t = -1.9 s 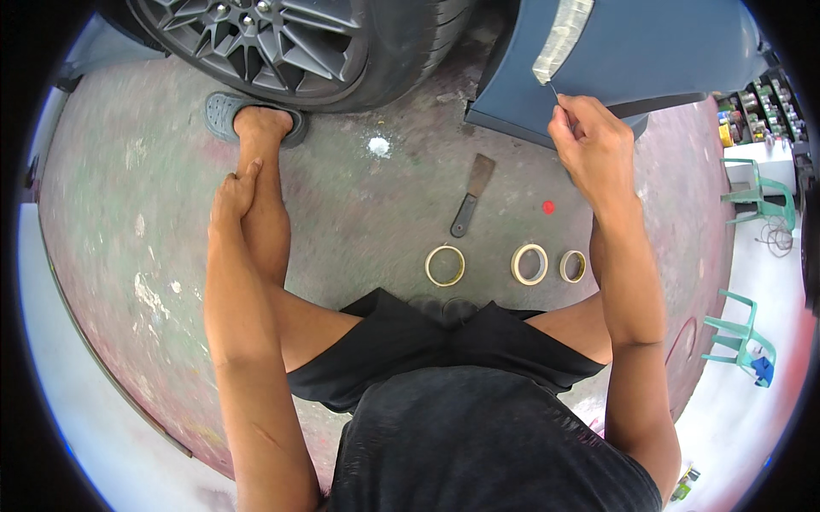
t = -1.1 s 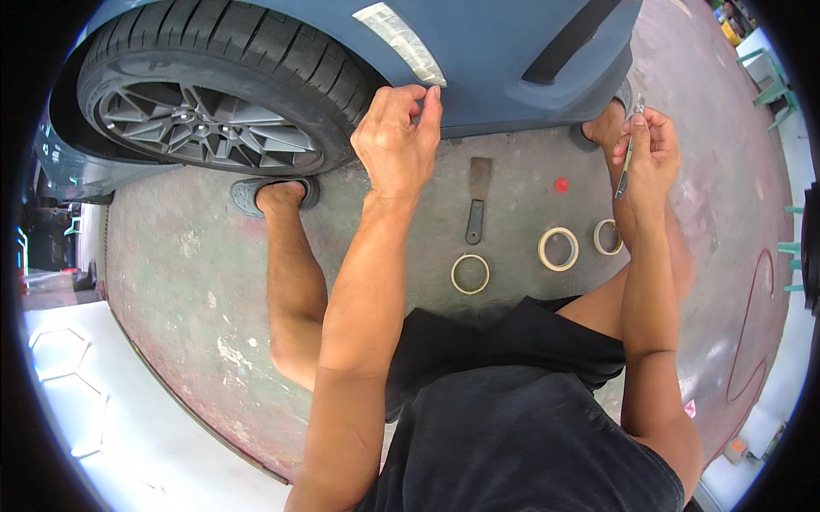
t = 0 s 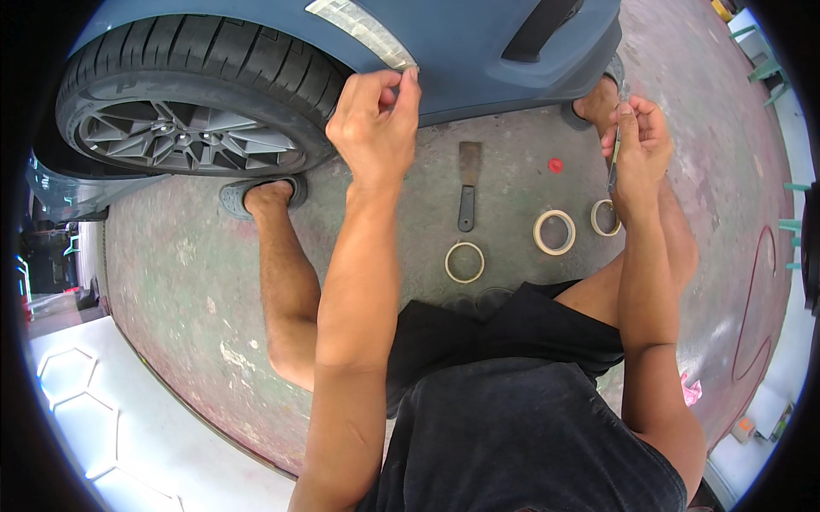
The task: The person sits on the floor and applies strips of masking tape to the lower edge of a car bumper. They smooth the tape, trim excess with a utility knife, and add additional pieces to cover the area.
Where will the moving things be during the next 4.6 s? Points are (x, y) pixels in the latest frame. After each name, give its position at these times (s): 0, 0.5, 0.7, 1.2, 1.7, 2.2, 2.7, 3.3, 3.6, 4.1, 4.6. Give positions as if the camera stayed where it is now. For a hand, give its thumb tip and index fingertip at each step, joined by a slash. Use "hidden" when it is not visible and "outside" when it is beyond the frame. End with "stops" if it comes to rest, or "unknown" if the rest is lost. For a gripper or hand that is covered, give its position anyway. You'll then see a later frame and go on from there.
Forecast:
slim metal utility knife: (616, 143) (614, 141) (613, 144) (613, 146) (610, 148) (608, 147) (606, 148) (578, 157) (495, 168) (447, 131) (473, 84)
left hand: (414, 75)/(401, 80) (445, 110)/(393, 67) (443, 108)/(403, 59) (430, 110)/(393, 52) (417, 114)/(392, 48) (419, 84)/(395, 84) (418, 76)/(398, 73) (417, 76)/(397, 69) (219, 175)/(203, 193) (283, 230)/(262, 245) (285, 229)/(264, 244)
right hand: (623, 103)/(618, 99) (619, 103)/(614, 101) (620, 104)/(614, 102) (619, 106)/(614, 104) (616, 108)/(612, 104) (612, 108)/(608, 106) (611, 108)/(606, 106) (581, 119)/(576, 116) (487, 125)/(487, 123) (427, 107)/(433, 100) (450, 80)/(464, 68)

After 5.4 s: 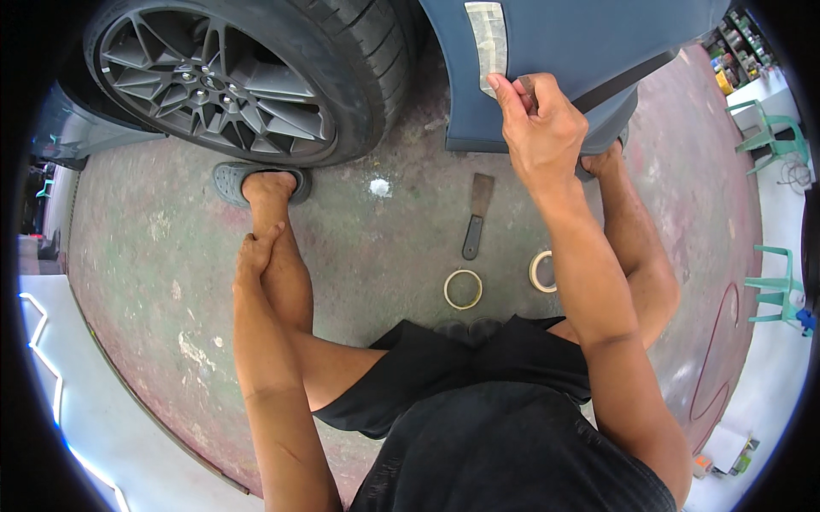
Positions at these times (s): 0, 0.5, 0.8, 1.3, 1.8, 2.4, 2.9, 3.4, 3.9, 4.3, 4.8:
slim metal utility knife: (519, 102) (508, 110) (499, 112) (497, 80) (496, 75) (496, 82) (496, 98) (496, 101) (496, 104) (502, 105) (508, 103)
right hand: (493, 80)/(520, 92) (497, 111)/(499, 94) (487, 102)/(493, 92) (482, 72)/(494, 78) (483, 66)/(491, 66) (487, 79)/(500, 90) (489, 95)/(501, 106) (487, 101)/(496, 110) (488, 107)/(497, 117) (497, 108)/(509, 116) (505, 112)/(520, 120)

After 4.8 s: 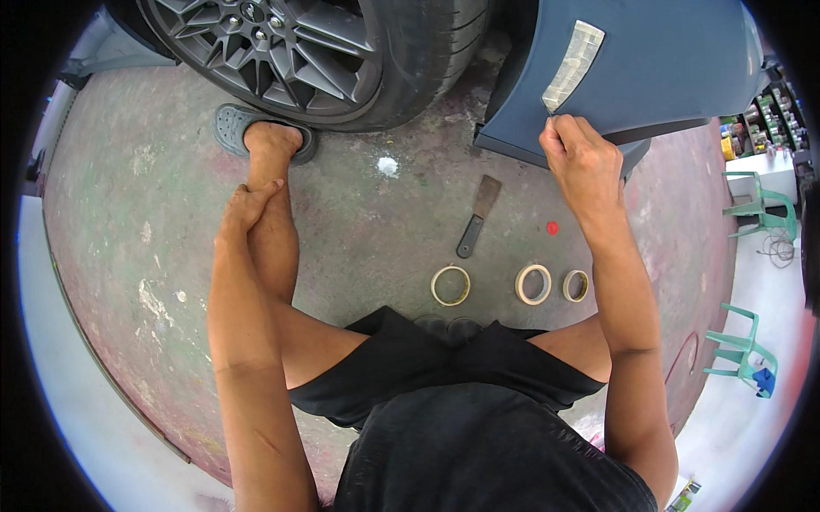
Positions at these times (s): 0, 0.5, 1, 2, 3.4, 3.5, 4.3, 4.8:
slim metal utility knife: (552, 119) (553, 120) (565, 182) (509, 222) (514, 250) stops
thin masking tape roll with yellow core: (450, 285) (450, 285) (450, 285) (449, 284) (444, 252) stops
left hand: (279, 183)/(244, 191) (279, 184)/(242, 191) (270, 185)/(234, 190) (440, 282)/(427, 261) (432, 244)/(426, 244) stops
right hand: (549, 126)/(562, 137) (551, 129)/(565, 139) (560, 184)/(563, 187) (508, 228)/(506, 218) (591, 44)/(602, 51) (592, 42)/(602, 50) (578, 27)/(590, 38) (590, 33)/(596, 42)

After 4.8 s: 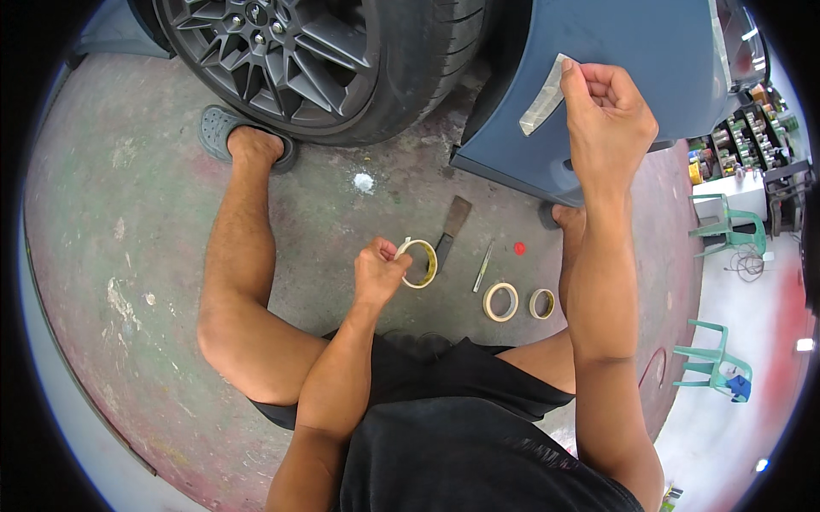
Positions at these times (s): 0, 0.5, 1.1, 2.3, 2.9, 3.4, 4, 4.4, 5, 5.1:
thin masking tape roll with yellow core: (416, 262) (413, 261) (414, 261) (411, 262) (412, 261) (411, 260) (557, 209) (574, 206) (628, 241) (633, 241)
left hand: (404, 256)/(396, 255) (402, 256)/(396, 255) (404, 255)/(397, 254) (402, 254)/(394, 254) (402, 254)/(394, 255) (399, 250)/(392, 249) (483, 205)/(467, 197) (479, 190)/(474, 171) (498, 193)/(486, 191) (503, 193)/(492, 190)
right hand: (568, 64)/(572, 73) (561, 58)/(569, 70) (565, 61)/(569, 75) (565, 61)/(566, 81) (557, 57)/(551, 75) (561, 140)/(554, 165) (464, 237)/(505, 189) (481, 242)/(518, 197) (484, 253)/(515, 201) (487, 246)/(524, 191)

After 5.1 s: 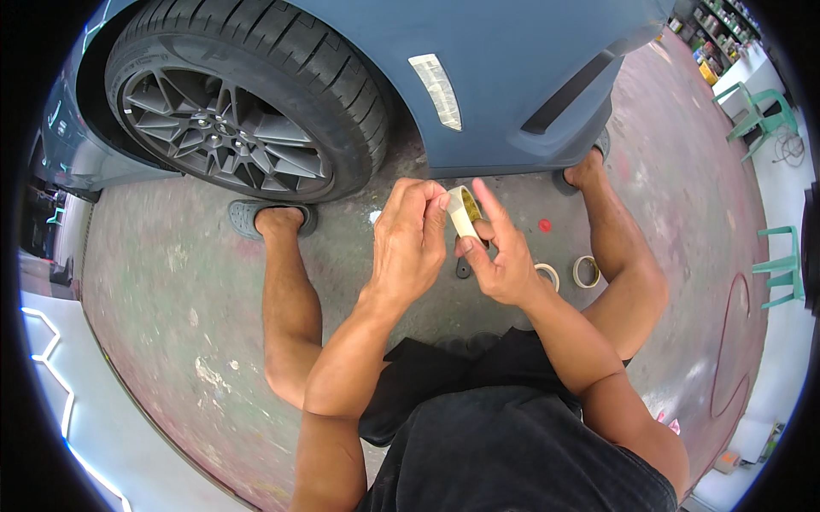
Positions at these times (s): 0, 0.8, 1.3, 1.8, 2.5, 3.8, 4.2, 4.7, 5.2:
thin masking tape roll with yellow core: (466, 215) (452, 181) (450, 176) (457, 208) (466, 199) (459, 185) (457, 181) (457, 186) (470, 202)
short strip of masking tape: hidden (430, 106) (434, 99) (441, 126) (469, 119) (440, 97) (437, 94) (446, 125) (447, 128)
left hand: (446, 196)/(438, 196) (410, 71)/(403, 69) (416, 63)/(410, 60) (422, 94)/(405, 78) (431, 123)/(435, 99) (421, 75)/(436, 87) (415, 67)/(433, 84) (434, 96)/(437, 102) (429, 92)/(429, 99)
right hand: (463, 243)/(477, 182) (445, 146)/(441, 144) (444, 133)/(439, 137) (451, 166)/(449, 176) (458, 144)/(460, 167) (449, 120)/(448, 147) (446, 120)/(443, 142) (462, 165)/(474, 151) (453, 171)/(468, 149)

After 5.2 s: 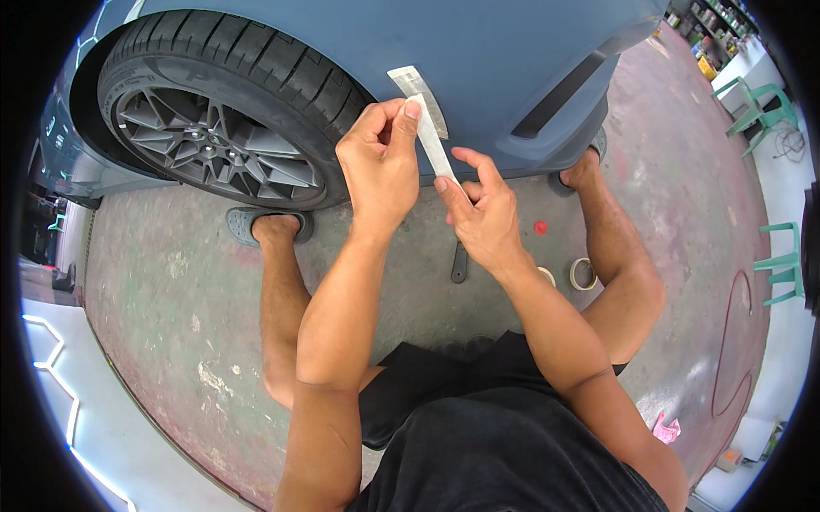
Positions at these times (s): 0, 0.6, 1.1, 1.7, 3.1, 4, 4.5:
thin masking tape roll with yellow core: (456, 212) (451, 224) (446, 234) (473, 285) (465, 308) stops
short strip of masking tape: (432, 138) (427, 119) (393, 192) (445, 275) (417, 249) (417, 233) (416, 234)
left hand: (411, 103)/(412, 109) (407, 85)/(408, 92) (361, 188)/(362, 170) (458, 279)/(459, 267) (422, 240)/(423, 224) (428, 240)/(431, 233) (430, 239)/(433, 238)
right hand: (439, 181)/(455, 156) (444, 165)/(456, 148) (438, 216)/(435, 225) (468, 273)/(474, 273) (455, 240)/(452, 229) (436, 228)/(431, 214) (432, 231)/(433, 230)

